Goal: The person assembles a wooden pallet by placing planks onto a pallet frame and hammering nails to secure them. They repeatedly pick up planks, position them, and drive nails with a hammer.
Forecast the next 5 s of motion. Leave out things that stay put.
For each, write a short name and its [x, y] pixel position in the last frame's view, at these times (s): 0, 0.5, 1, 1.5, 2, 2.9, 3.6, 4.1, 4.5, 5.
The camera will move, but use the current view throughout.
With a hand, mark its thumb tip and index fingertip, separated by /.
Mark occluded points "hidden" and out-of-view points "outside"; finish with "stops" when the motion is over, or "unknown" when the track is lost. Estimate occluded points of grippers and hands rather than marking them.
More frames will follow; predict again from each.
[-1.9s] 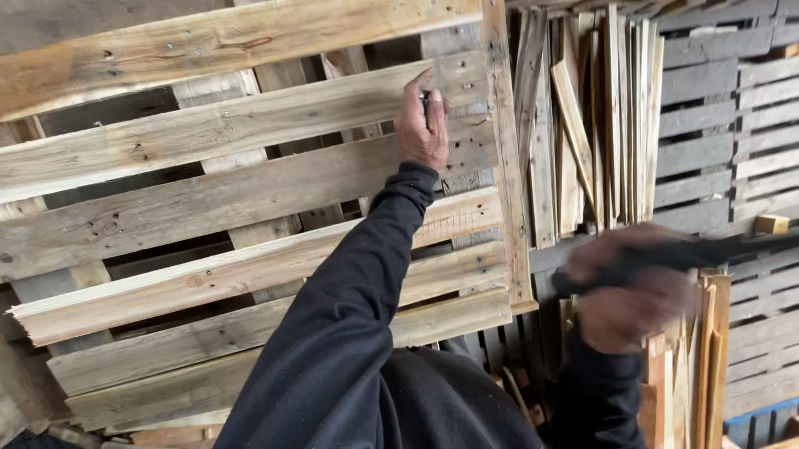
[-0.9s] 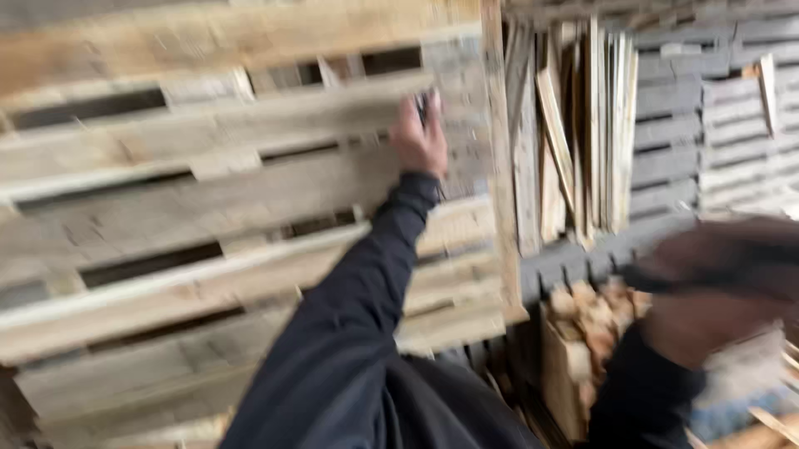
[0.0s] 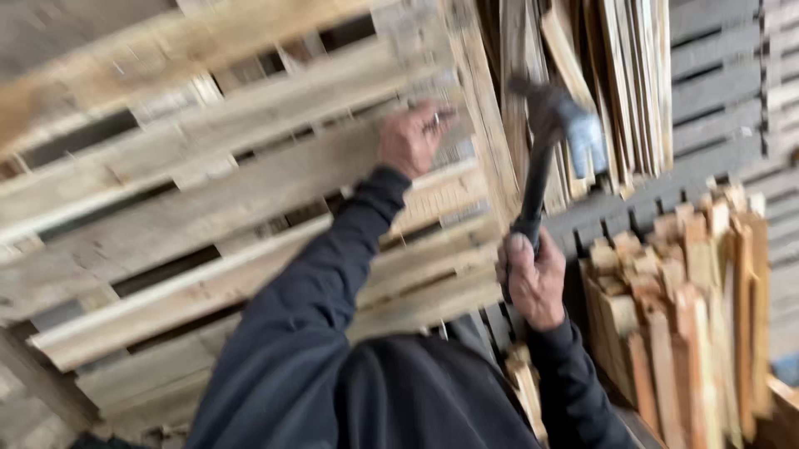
claw hammer with black handle: [539, 175] [697, 249] [766, 252] [764, 256] [520, 144] [469, 136] [516, 100] [513, 120] [449, 148] [447, 138]
handful of nails: [437, 120] [431, 116] [413, 98] [398, 99] [378, 75] [407, 36] [424, 27] hidden hidden hidden
left hand: [455, 123]/[450, 111] [446, 110]/[447, 103] [417, 87]/[412, 67] [409, 88]/[409, 91] [389, 67]/[394, 63] [411, 16]/[419, 19] [432, 32]/[428, 29] [399, 55]/[378, 20] [401, 111]/[371, 35] [400, 106]/[373, 37]
right hand: [516, 241]/[510, 246] [653, 330]/[622, 291] [748, 269]/[698, 230] [730, 254]/[687, 227] [508, 210]/[502, 219] [470, 179]/[470, 193] [494, 160]/[488, 165] [496, 180]/[496, 190] [456, 184]/[466, 201] [456, 179]/[464, 194]

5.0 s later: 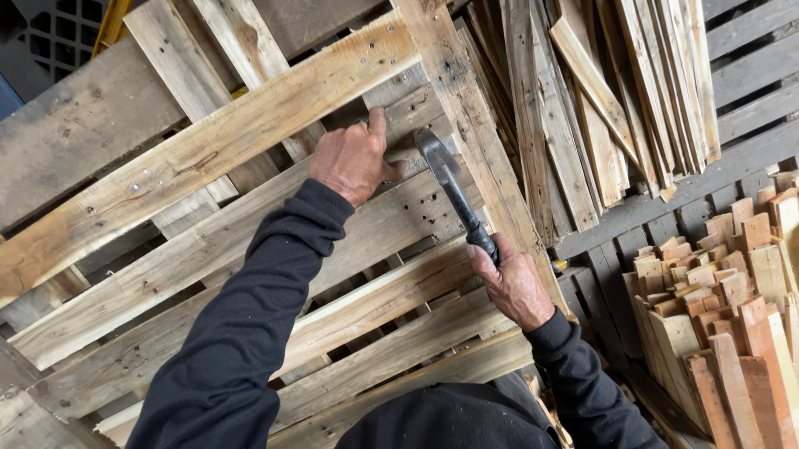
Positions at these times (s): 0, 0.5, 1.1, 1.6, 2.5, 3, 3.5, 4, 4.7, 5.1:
claw hammer with black handle: [458, 202] [460, 201] [461, 199] [642, 151] [585, 108] [543, 118] [532, 155] [508, 192] [497, 194] [524, 183]
handful of nails: hidden hidden hidden [357, 70] [354, 73] [353, 70] [408, 111] [404, 104] [398, 107] [424, 116]
pale greenish-beige plank: [237, 227] [214, 213] stops
left hand: [406, 174]/[372, 110] [349, 204]/[297, 136] [344, 137]/[320, 117] [360, 55]/[364, 74] [357, 60]/[360, 66] [353, 58]/[354, 54] [426, 108]/[420, 103] [426, 96]/[425, 100] [406, 106]/[412, 107] [438, 114]/[432, 112]
right hand: [472, 249]/[482, 256] [466, 247]/[479, 252] [466, 247]/[479, 250] [573, 291]/[545, 245] [575, 186]/[563, 196] [535, 177]/[529, 189] [522, 220]/[517, 230] [511, 246]/[508, 251] [490, 239]/[491, 245] [512, 255]/[508, 253]

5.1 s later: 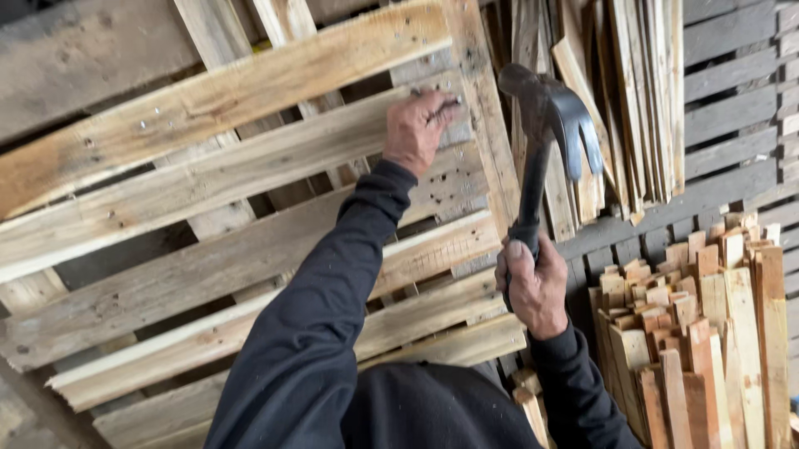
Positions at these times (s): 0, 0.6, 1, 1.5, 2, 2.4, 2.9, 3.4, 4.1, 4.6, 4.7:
claw hammer with black handle: [534, 181] [713, 255] [752, 267] outside [791, 239] [583, 145] [573, 206] [518, 275] [530, 213] [545, 250] [545, 253]
handful of nails: [444, 107] [401, 105] [351, 89] [365, 88] [383, 89] [373, 88] [386, 227] [412, 287] hidden hidden hidden
tan and grey weathered plank: [387, 327] [387, 327] [387, 327] [387, 327] [387, 327] [387, 327] [387, 327] [387, 327] [307, 375] [357, 337] [354, 337]
left hand: [458, 107]/[452, 104] [415, 95]/[413, 84] [354, 72]/[359, 72] [379, 72]/[374, 72] [391, 81]/[389, 79] [380, 66]/[378, 65] [379, 206]/[385, 187] [405, 261]/[414, 266] [397, 317]/[384, 316] [358, 330]/[348, 325] [359, 329]/[347, 325]
right hand: [516, 246]/[509, 245] [576, 272]/[571, 249] [704, 283]/[671, 246] outside/[749, 245] [719, 247]/[671, 226] [555, 226]/[542, 239] [555, 279]/[544, 278] [522, 327]/[516, 333] [517, 266]/[534, 266] [506, 299]/[522, 292] [505, 298]/[521, 293]

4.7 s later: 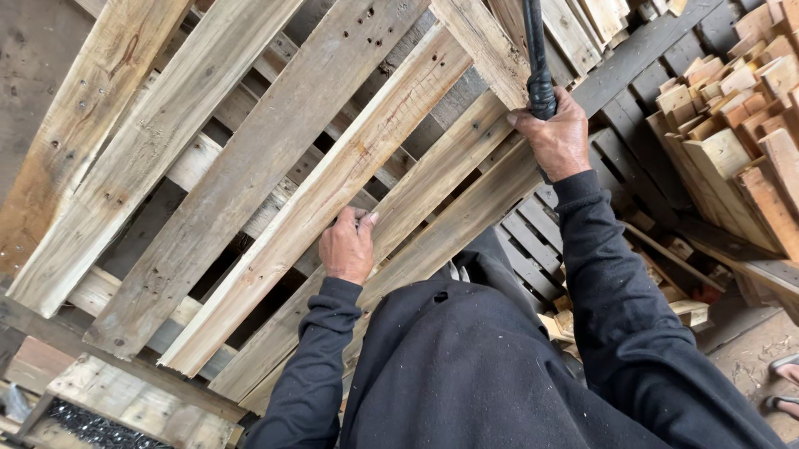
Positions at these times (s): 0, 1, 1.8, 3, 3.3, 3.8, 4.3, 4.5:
claw hammer with black handle: [534, 37] [522, 23] [493, 90] [498, 130] [540, 84] [561, 48] [595, 5] outside
handful of nails: hidden [353, 223] hidden [419, 41] [431, 34] [386, 29] [380, 23] [381, 32]
tan and grey weathered plank: [381, 231] [383, 224] [300, 290] stops
left hand: [374, 215]/[364, 218] [364, 207]/[358, 206] [415, 51]/[408, 59] [430, 35]/[427, 21] [442, 28]/[438, 16] [390, 17]/[395, 10] outside [386, 20]/outside
right hand: [511, 117]/[528, 103] [505, 100]/[522, 96] [496, 158]/[505, 156] [500, 185]/[503, 189] [512, 154]/[512, 157] [551, 115]/[543, 132] [585, 104]/[565, 123] outside/[725, 31]

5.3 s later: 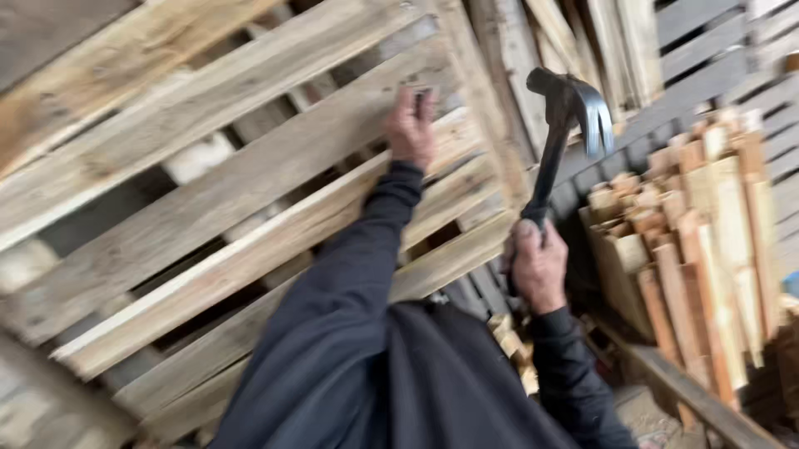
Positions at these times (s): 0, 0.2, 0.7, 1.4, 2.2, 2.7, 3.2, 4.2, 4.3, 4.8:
claw hammer with black handle: [549, 168] [515, 193] [479, 205] [480, 208] [505, 216] [509, 215] [495, 204] [504, 131] [496, 133] [508, 134]
handful of nails: [418, 102] [411, 112] [419, 143] [430, 171] [455, 146] [414, 129] [412, 121] hidden hidden hidden
tan and grey weathered plank: [256, 324] [256, 324] [256, 324] [256, 324] [256, 324] [256, 324] [256, 324] [315, 290] [315, 286] [309, 284]
left hand: [429, 84]/[422, 95] [403, 92]/[417, 90] [410, 128]/[420, 118] [427, 152]/[434, 151] [465, 148]/[464, 137] [427, 120]/[425, 117] [425, 109]/[420, 109] [391, 227]/[381, 212] [380, 237]/[369, 222] [370, 225]/[365, 227]
right hand: [520, 230]/[513, 244] [497, 230]/[493, 239] [473, 241]/[466, 254] [476, 245]/[468, 261] [487, 257]/[480, 260] [510, 248]/[505, 253] [529, 256]/[518, 258] [495, 183]/[510, 181] [493, 181]/[509, 178] [493, 190]/[504, 186]

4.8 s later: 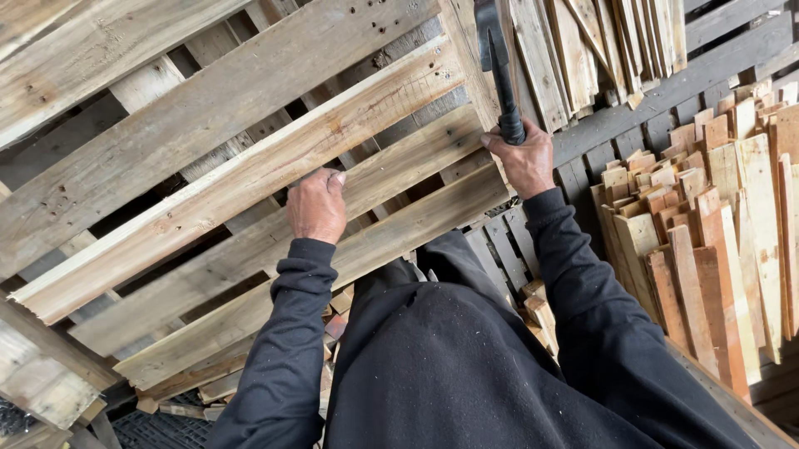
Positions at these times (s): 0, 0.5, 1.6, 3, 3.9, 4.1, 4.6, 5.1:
claw hammer with black handle: [502, 72] [504, 75] [506, 75] [475, 258] [524, 248] [512, 226] [565, 211] [641, 235]
handful of nails: hidden hidden hidden [457, 138] [465, 144] [466, 144] [435, 117] [426, 115]
tan and grey weathered plank: [275, 234] [275, 228] [275, 241] [341, 195] stops
left hand: [342, 172]/[338, 175] [340, 168]/[334, 173] [357, 174]/[349, 171] [468, 143]/[470, 132] [469, 149]/[476, 139] [468, 147]/[475, 137] [442, 110]/[443, 105] [440, 113]/[446, 112]
right hand: [483, 140]/[497, 135] [481, 140]/[493, 136] [480, 144]/[494, 138] [454, 290]/[450, 299] [483, 281]/[474, 272] [498, 266]/[484, 269] [523, 259]/[501, 273] [539, 294]/[530, 300]

